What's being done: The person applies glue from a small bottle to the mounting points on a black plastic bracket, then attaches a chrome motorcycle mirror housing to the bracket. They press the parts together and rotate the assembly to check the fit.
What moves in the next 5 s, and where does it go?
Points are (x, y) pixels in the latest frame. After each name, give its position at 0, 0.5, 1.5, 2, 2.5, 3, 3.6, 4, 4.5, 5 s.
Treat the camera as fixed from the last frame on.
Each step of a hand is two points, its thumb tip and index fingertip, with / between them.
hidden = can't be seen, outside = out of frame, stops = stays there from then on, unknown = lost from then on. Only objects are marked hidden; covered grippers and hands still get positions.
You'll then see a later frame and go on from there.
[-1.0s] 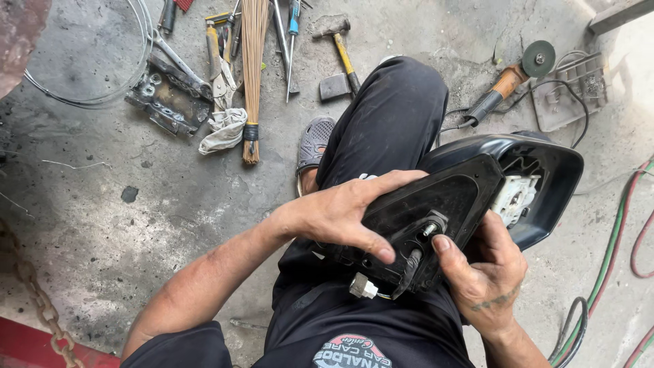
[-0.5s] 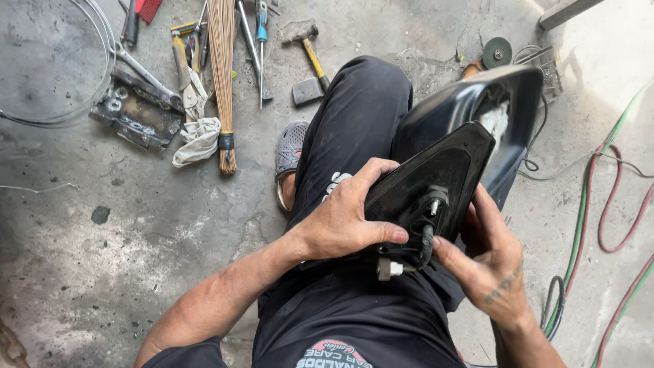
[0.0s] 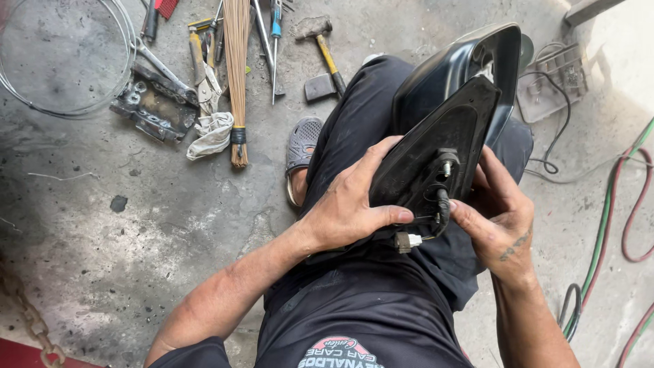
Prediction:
black side mirror assembly: (455, 128) (465, 135) (457, 143) (456, 131) (453, 136) (455, 142) (447, 155) (453, 154) (451, 155) (457, 139)
left hand: (410, 218)/(401, 134) (401, 230)/(383, 156) (405, 227)/(385, 167) (387, 220)/(369, 159) (385, 211)/(373, 159) (383, 219)/(362, 205) (376, 209)/(356, 211) (380, 208)/(361, 205) (404, 237)/(376, 178) (413, 212)/(399, 180)
right hand: (447, 202)/(476, 140) (450, 217)/(466, 167) (442, 219)/(464, 183) (445, 206)/(467, 167) (437, 209)/(458, 177) (419, 241)/(486, 165) (401, 231)/(493, 195) (415, 226)/(501, 192) (423, 220)/(490, 182) (425, 202)/(492, 164)

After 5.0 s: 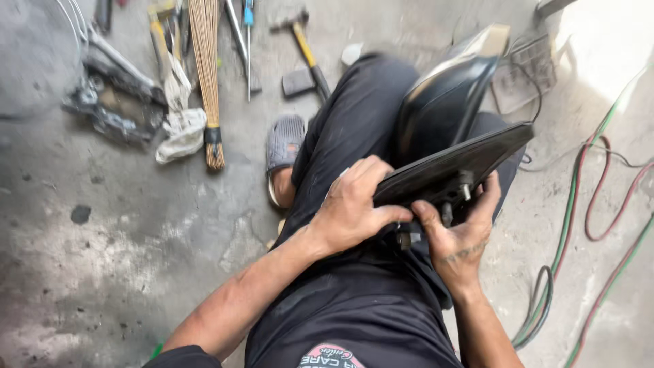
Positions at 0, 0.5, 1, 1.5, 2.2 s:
black side mirror assembly: (450, 138) (452, 143) (455, 137) (440, 125) (440, 126)
left hand: (406, 215)/(391, 182) (419, 224)/(401, 178) (422, 210)/(399, 185) (394, 210)/(382, 169) (399, 202)/(389, 161)
right hand: (418, 203)/(485, 162) (441, 206)/(466, 165) (447, 192)/(458, 163) (420, 219)/(440, 168) (425, 207)/(451, 161)

